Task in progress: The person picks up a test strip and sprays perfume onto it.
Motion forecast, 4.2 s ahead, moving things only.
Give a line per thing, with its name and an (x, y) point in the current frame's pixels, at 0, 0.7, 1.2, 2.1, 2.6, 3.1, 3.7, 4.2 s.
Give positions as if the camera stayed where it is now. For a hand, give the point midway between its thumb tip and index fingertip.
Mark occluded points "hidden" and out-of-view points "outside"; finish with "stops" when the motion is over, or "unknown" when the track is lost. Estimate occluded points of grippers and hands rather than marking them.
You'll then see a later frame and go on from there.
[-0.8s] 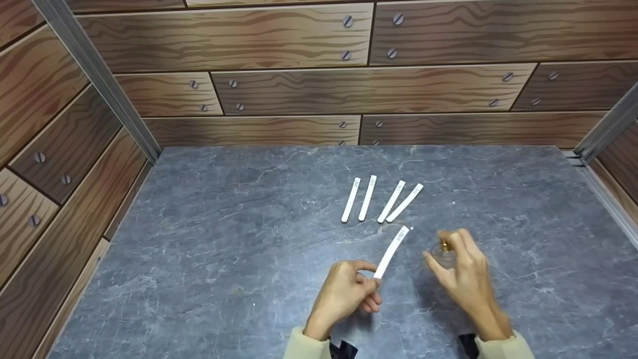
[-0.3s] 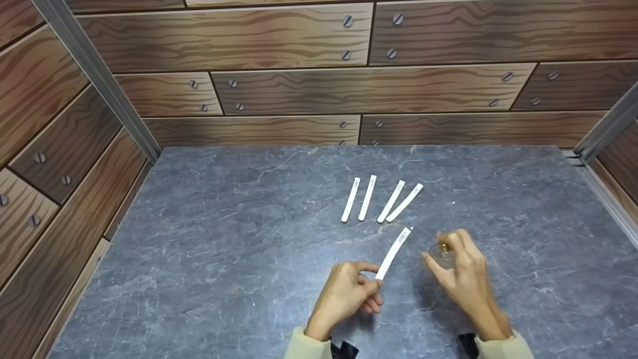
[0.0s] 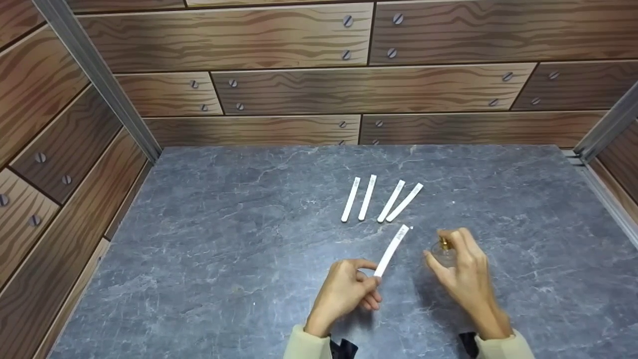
white paper test strip: (390, 251) (352, 213) (345, 209) (331, 196) (325, 195) stops
left hand: (389, 275) (354, 238) (348, 232) (338, 217) (334, 215) stops

